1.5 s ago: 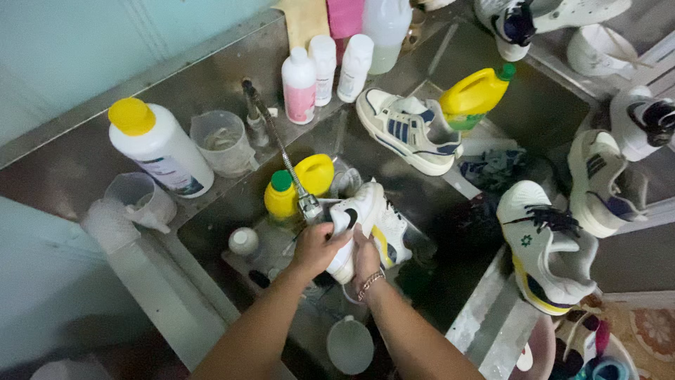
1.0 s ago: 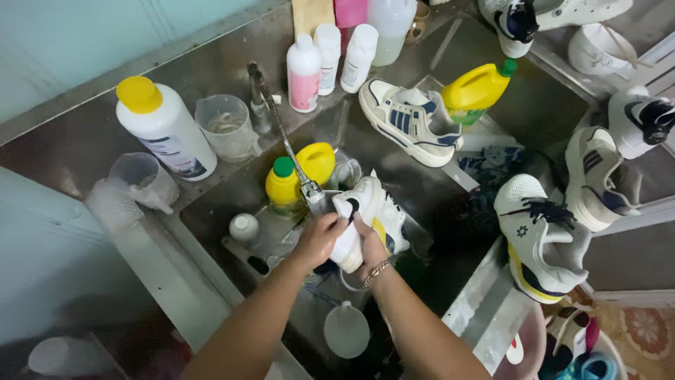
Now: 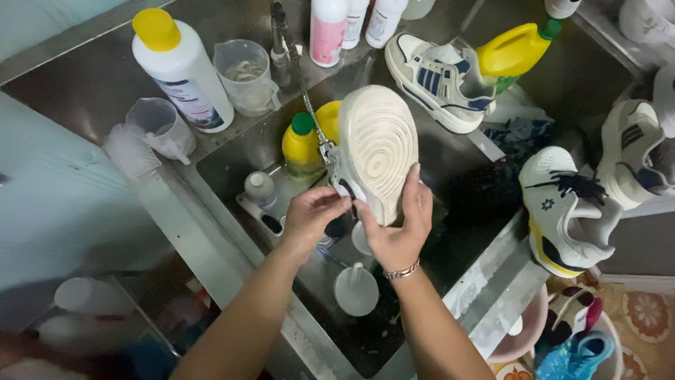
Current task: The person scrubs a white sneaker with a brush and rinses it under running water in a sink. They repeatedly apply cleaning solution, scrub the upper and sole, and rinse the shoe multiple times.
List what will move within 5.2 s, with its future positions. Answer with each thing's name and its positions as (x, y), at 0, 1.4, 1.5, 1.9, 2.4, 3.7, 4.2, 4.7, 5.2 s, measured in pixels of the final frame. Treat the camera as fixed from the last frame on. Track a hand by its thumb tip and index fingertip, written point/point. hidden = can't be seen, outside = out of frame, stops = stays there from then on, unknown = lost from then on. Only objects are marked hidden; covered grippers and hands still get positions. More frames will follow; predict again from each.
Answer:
white sneaker with black swoosh: (374, 156) (349, 171) (351, 169) (340, 165) (323, 208) (338, 229) (335, 223) (343, 228) (345, 221)
black scrub brush: hidden hidden hidden hidden (448, 239) (356, 302) (379, 284) (429, 287) (364, 276)
left hand: (345, 201)/(348, 196) (305, 174)/(333, 158) (307, 177)/(334, 155) (301, 174)/(331, 165) (288, 209)/(318, 196) (301, 222)/(337, 211) (298, 219)/(331, 207) (304, 214)/(345, 213) (312, 211)/(343, 205)
right hand: (362, 204)/(417, 166) (331, 185)/(355, 164) (327, 180)/(355, 161) (339, 221)/(341, 188) (514, 254)/(478, 229) (362, 306)/(350, 292) (340, 305)/(327, 293) (445, 326)/(445, 298) (367, 282)/(367, 271)

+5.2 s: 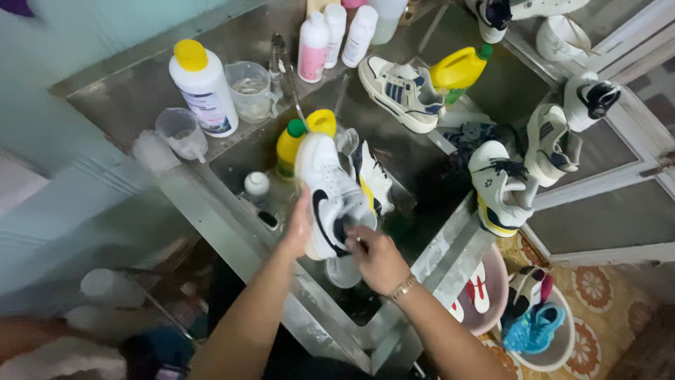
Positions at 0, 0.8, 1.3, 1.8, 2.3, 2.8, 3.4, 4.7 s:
white sneaker with black swoosh: (329, 196) (327, 198) (327, 195) (336, 212) (324, 196) (335, 204) (333, 211) (362, 234)
black scrub brush: (348, 232) (342, 236) (344, 238) (363, 229) (346, 238) (346, 249) (359, 242) (395, 252)
left hand: (302, 187)/(327, 185) (299, 185)/(320, 180) (302, 188)/(320, 188) (311, 195)/(325, 190) (302, 191)/(324, 186) (307, 192)/(327, 190) (308, 194)/(327, 191) (344, 221)/(360, 218)
right hand: (351, 236)/(350, 230) (347, 237)/(346, 230) (352, 236)/(353, 234) (360, 239)/(360, 231) (351, 244)/(350, 238) (353, 243)/(354, 237) (361, 243)/(359, 235) (422, 269)/(400, 249)

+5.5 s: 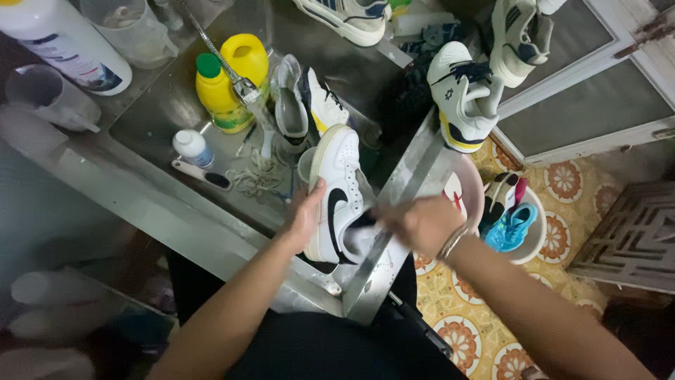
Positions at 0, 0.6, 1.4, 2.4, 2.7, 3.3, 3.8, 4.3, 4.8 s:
white sneaker with black swoosh: (340, 196) (340, 197) (342, 199) (339, 246) (330, 253) (338, 271) (332, 269) (339, 273) (338, 276)
black scrub brush: (367, 220) (373, 207) (357, 247) (344, 252) (318, 261) (350, 272) (327, 270) (342, 271) (330, 278)
left hand: (320, 180)/(335, 177) (321, 183)/(332, 180) (325, 185)/(332, 177) (338, 214)/(342, 213) (320, 297)/(316, 223) (315, 306)/(324, 237) (316, 301)/(326, 239) (309, 310)/(324, 241) (318, 312)/(326, 241)
right hand: (388, 223)/(380, 214) (380, 227)/(375, 216) (386, 241)/(376, 236) (375, 263)/(362, 246) (346, 271)/(333, 259) (370, 279)/(348, 259) (374, 277)/(344, 259) (377, 277)/(340, 264) (364, 286)/(348, 273)

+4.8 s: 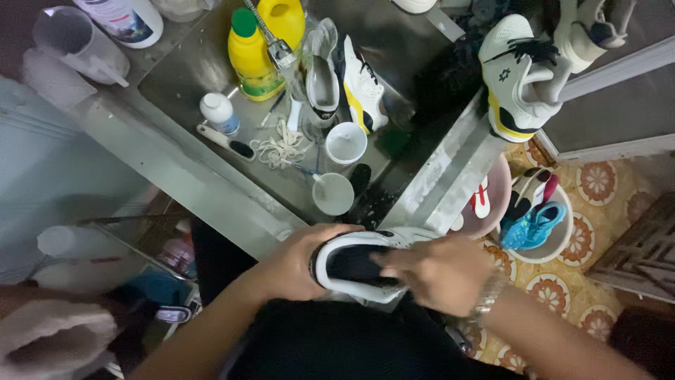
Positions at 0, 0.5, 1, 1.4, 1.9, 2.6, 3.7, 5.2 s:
white sneaker with black swoosh: (371, 264) (372, 265) (369, 263) (367, 258) (369, 261) (366, 263) (321, 197) (281, 127)
black scrub brush: (361, 265) (362, 271) (370, 262) (360, 259) (361, 261) (360, 262) (389, 171) (382, 155)
left hand: (346, 299)/(362, 226) (348, 303)/(364, 228) (349, 303)/(362, 227) (343, 294)/(358, 223) (343, 296)/(361, 225) (343, 297)/(360, 226) (321, 266)/(283, 215) (236, 116)/(280, 111)
right hand: (397, 278)/(380, 262) (395, 280)/(375, 266) (402, 276)/(383, 256) (410, 274)/(379, 250) (405, 271)/(377, 247) (398, 279)/(365, 250) (347, 217)/(359, 190) (395, 191)/(397, 159)

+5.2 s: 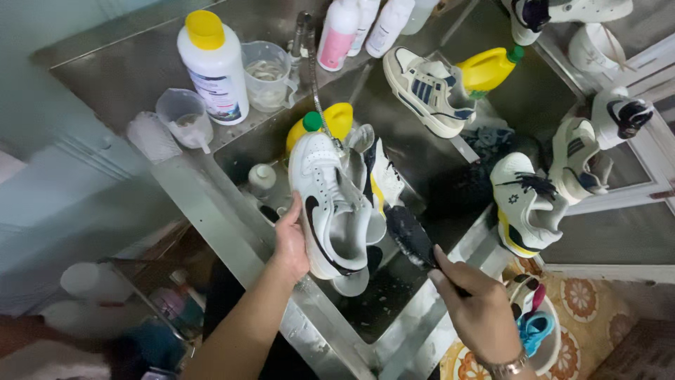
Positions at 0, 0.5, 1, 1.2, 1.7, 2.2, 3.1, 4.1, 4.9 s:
white sneaker with black swoosh: (329, 206) (339, 212) (334, 205) (343, 217) (338, 213) (335, 208) (337, 202) (327, 199) (347, 217)
black scrub brush: (419, 246) (360, 220) (353, 255) (371, 230) (357, 255) (353, 260) (354, 251) (346, 245) (366, 244)
left hand: (295, 193)/(329, 192) (312, 195)/(340, 198) (305, 193)/(327, 185) (318, 196)/(342, 195) (314, 193)/(336, 196) (310, 191)/(337, 194) (312, 189)/(330, 187) (300, 188)/(329, 185) (318, 194)/(339, 193)
right hand: (429, 278)/(431, 251) (358, 227)/(354, 211) (357, 253)/(354, 240) (368, 246)/(365, 234) (362, 251)/(357, 237) (362, 263)/(358, 253) (367, 252)/(363, 236) (357, 249)/(353, 242) (366, 257)/(363, 243)

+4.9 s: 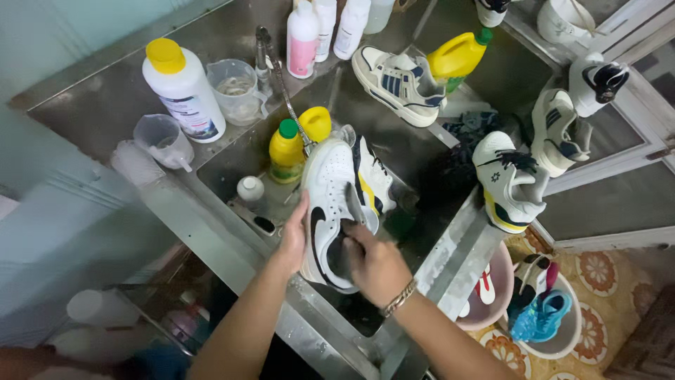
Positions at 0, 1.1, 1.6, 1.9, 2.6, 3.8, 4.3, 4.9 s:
white sneaker with black swoosh: (334, 213) (324, 203) (327, 204) (329, 206) (329, 201) (331, 202) (334, 214) (337, 228)
black scrub brush: (349, 234) (344, 241) (347, 247) (348, 248) (343, 245) (341, 247) (350, 244) (397, 243)
left hand: (302, 194)/(325, 192) (297, 190)/(321, 186) (300, 191)/(321, 184) (300, 192)/(321, 189) (302, 191)/(329, 188) (302, 188)/(325, 185) (301, 193)/(330, 195) (300, 211)/(336, 214)
right hand: (351, 246)/(347, 234) (353, 242)/(349, 229) (353, 242)/(352, 233) (354, 241)/(354, 239) (345, 238)/(343, 226) (345, 243)/(343, 233) (347, 241)/(345, 236) (390, 271)/(397, 277)

